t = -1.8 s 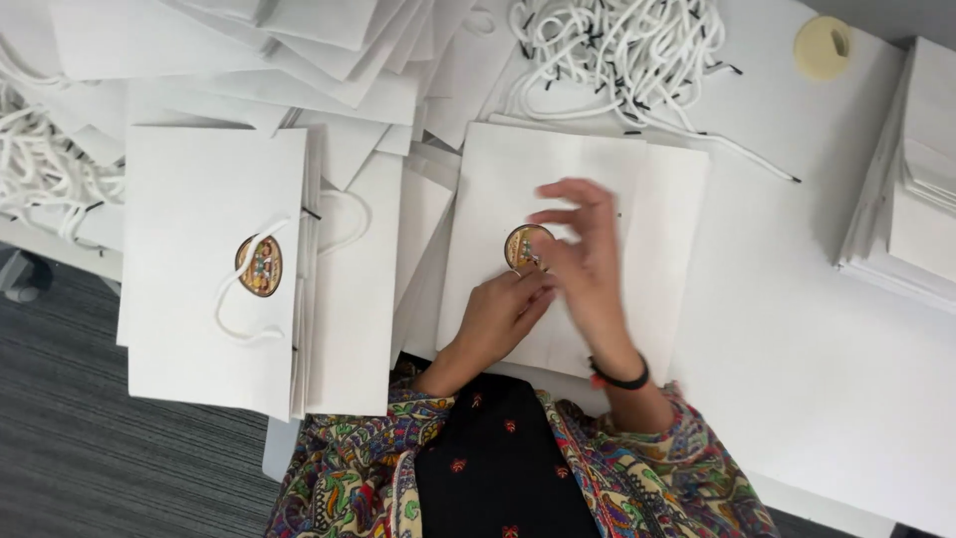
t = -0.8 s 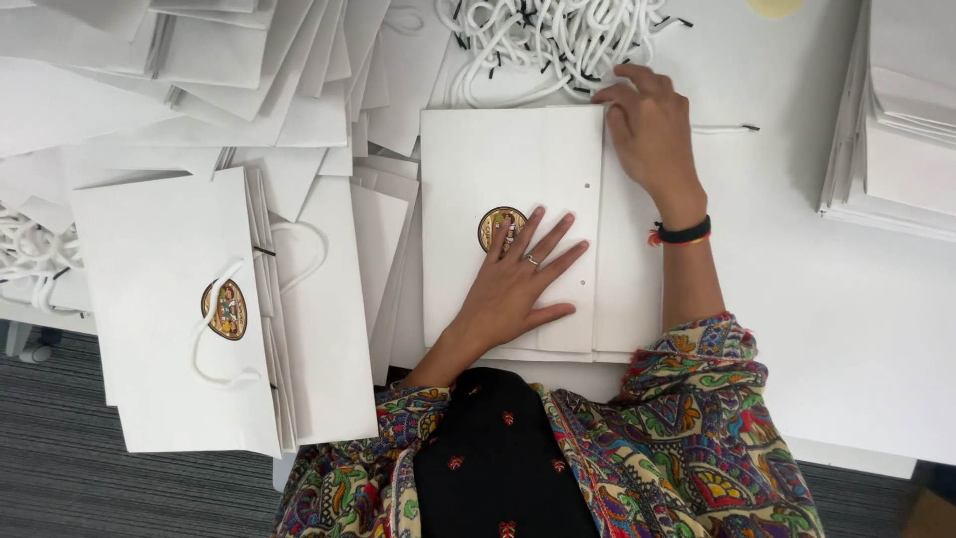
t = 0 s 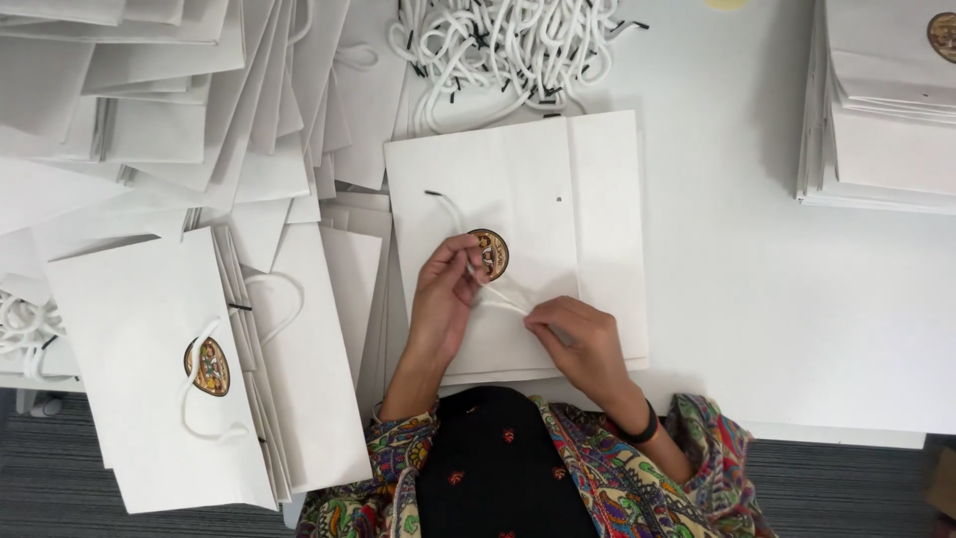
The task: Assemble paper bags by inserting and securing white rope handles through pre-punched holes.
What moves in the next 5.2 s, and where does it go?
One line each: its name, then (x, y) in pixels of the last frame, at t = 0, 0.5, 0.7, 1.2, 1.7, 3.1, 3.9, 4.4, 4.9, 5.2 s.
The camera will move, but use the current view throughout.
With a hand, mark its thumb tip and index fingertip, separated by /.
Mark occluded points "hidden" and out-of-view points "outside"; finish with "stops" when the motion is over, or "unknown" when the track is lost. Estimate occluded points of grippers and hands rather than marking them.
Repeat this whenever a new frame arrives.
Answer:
white paper bag with round logo: (518, 247) (518, 247) (518, 247) (519, 236) (512, 236) (508, 233) (500, 233) stops
white rope handle with black tips: (478, 278) (465, 266) (443, 242) (453, 256) (440, 259) (433, 274) (421, 272) stops
left hand: (463, 252)/(479, 243) (464, 258)/(480, 247) (473, 265)/(471, 239) (482, 279)/(464, 254) (522, 300)/(511, 272) (535, 298)/(529, 290) (527, 300)/(523, 294) (539, 313)/(529, 303) (540, 315)/(525, 301) (536, 306)/(518, 291)
right hand: (529, 325)/(529, 321) (606, 323)/(604, 312) (583, 307)/(580, 295) (581, 293)/(578, 280) (574, 286)/(571, 271) (560, 289)/(567, 247) (561, 293)/(572, 239) (550, 302)/(549, 243) (548, 304)/(544, 256) (541, 305)/(535, 297)

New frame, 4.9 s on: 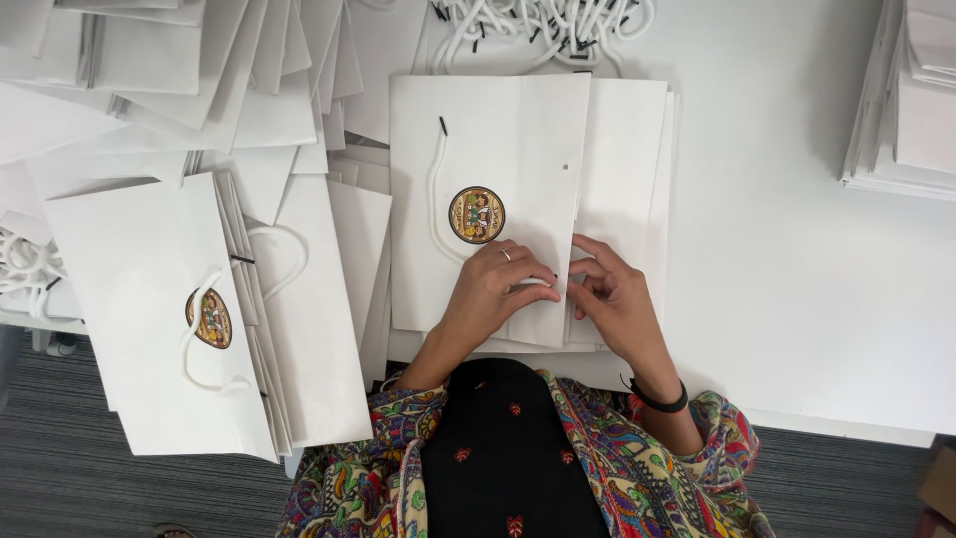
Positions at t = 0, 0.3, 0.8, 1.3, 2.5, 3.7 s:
white paper bag with round logo: (524, 209) (524, 209) (525, 213) (519, 216) (517, 241) (506, 254)
white rope handle with black tips: (441, 242) (440, 241) (442, 231) (485, 244) (465, 271) (451, 274)
left hand: (559, 298)/(545, 282) (556, 288)/(538, 271) (519, 244)/(509, 233) (519, 244)/(521, 216) (501, 213)/(504, 191) (530, 223)/(533, 216)
right hand: (567, 287)/(567, 237) (560, 287)/(555, 278) (561, 291)/(564, 284) (550, 227)/(563, 214) (562, 218)/(561, 187) (557, 227)/(545, 208)

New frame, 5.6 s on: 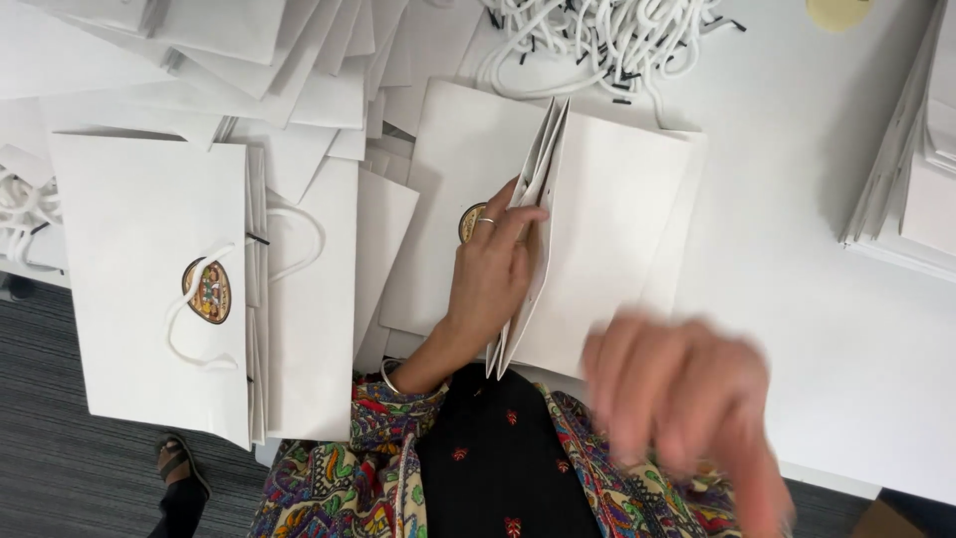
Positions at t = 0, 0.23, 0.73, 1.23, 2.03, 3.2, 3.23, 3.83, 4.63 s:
white paper bag with round logo: (560, 239) (571, 230) (577, 230) (565, 229) (557, 235) stops
white rope handle with black tips: hidden hidden hidden hidden (610, 73) (589, 119) (588, 119) (581, 121) (567, 139)
left hand: (512, 246)/(536, 212) (516, 236)/(541, 189) (528, 235)/(546, 216) (525, 235)/(532, 204) (528, 232)/(525, 196) (535, 199)/(533, 169) (535, 198)/(533, 169) (530, 192)/(533, 168) (530, 188)/(518, 189)

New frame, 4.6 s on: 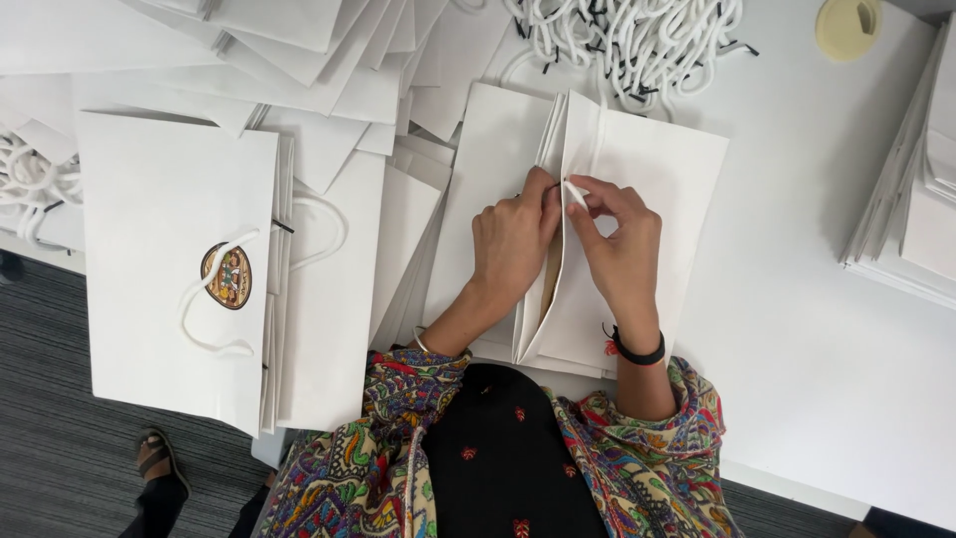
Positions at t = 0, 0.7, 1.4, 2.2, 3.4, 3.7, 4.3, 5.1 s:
white paper bag with round logo: (577, 236) (597, 243) (596, 244) (604, 241) stops
white rope handle with black tips: (597, 146) (760, 236) (677, 236) (678, 215) (648, 255) (651, 256) (654, 254) (644, 258)
left hand: (555, 192)/(543, 192) (556, 276)/(556, 268) (553, 285)/(563, 276) (558, 298)/(562, 288) (568, 313)/(562, 297) (570, 311)/(564, 296) (568, 307)/(565, 297) (566, 277)/(560, 283)
right hand: (571, 206)/(574, 175) (782, 233)/(737, 233) (676, 248)/(696, 230) (615, 279)/(614, 255) (578, 307)/(585, 301) (579, 305)/(584, 298) (584, 305)/(588, 287) (549, 320)/(586, 276)

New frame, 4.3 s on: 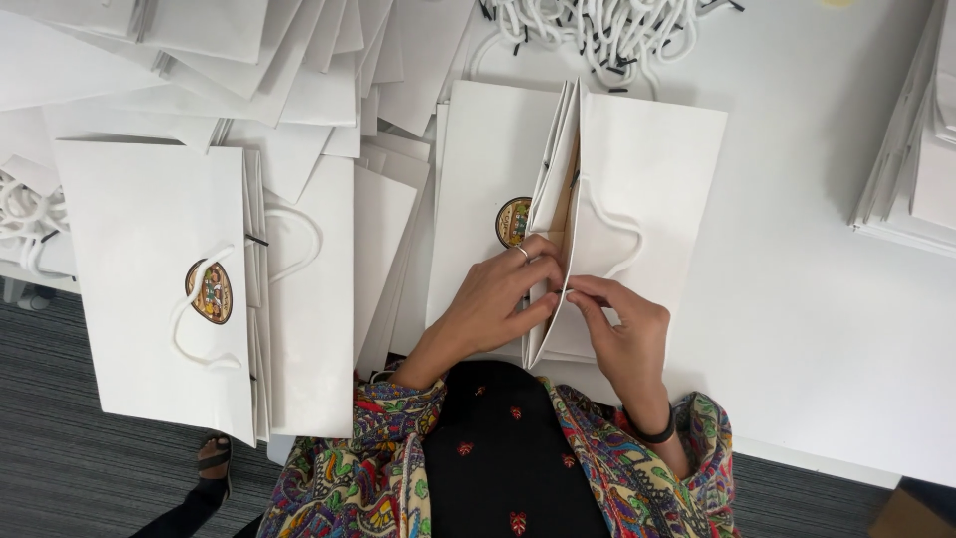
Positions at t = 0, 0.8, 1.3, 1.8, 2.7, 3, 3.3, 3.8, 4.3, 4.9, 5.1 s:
white paper bag with round logo: (587, 224) (585, 226) (589, 231) (566, 235) (630, 225) (716, 200) (811, 169) (855, 183) (759, 383) (822, 354) (822, 354)
white paper bag with round logo: (514, 214) (514, 214) (514, 214) (514, 214) (514, 214) (514, 214) (514, 214) (514, 214) (558, 236) stops
white rope handle with black tips: hidden hidden hidden (527, 246) (545, 226) (595, 196) (701, 164) (805, 204) (706, 371) (766, 356) (766, 356)
white rope handle with black tips: (638, 236) (626, 241) (627, 262) (621, 253) (683, 257) (745, 254) hidden hidden hidden hidden hidden
left hand: (553, 298)/(549, 289) (548, 268)/(543, 275) (553, 271)/(551, 279) (574, 301)/(576, 233) (538, 261)/(510, 188) (525, 250)/(493, 186) (481, 241)/(485, 180) (514, 234)/(526, 212) (536, 246)/(542, 225) (602, 313)/(619, 265) (602, 317)/(620, 268)
right hand: (570, 295)/(573, 276) (535, 313)/(570, 265) (621, 283)/(624, 278) (659, 277)/(694, 247) (740, 279)/(752, 252) (802, 281)/(817, 259) (835, 297)/(858, 272) (825, 319)/(817, 281) (857, 434)/(861, 415) (653, 229)/(670, 189) (623, 160)/(641, 116)

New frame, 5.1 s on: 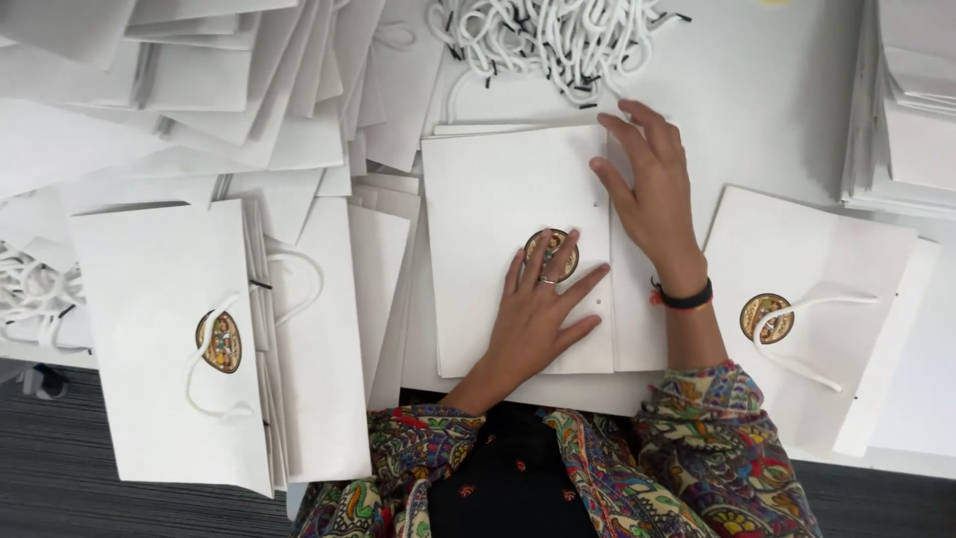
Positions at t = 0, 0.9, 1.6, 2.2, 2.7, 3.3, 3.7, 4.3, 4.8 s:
white rope handle with black tips: hidden (583, 294) (637, 316) (643, 306) (645, 314) (591, 333) (564, 295) (523, 277) (502, 257)
left hand: (599, 319)/(607, 269) (565, 303)/(580, 267) (609, 343)/(618, 324) (617, 341)/(594, 265) (625, 340)/(601, 272) (489, 300)/(498, 274) (517, 299)/(516, 271) (599, 327)/(602, 320) (596, 305)/(590, 300)
right hand: (588, 169)/(596, 128) (580, 335)/(577, 326) (629, 335)/(628, 326) (624, 321)/(637, 303) (618, 317)/(623, 309) (600, 338)/(599, 330) (633, 315)/(638, 298) (631, 301)/(639, 277) (623, 306)/(616, 286)

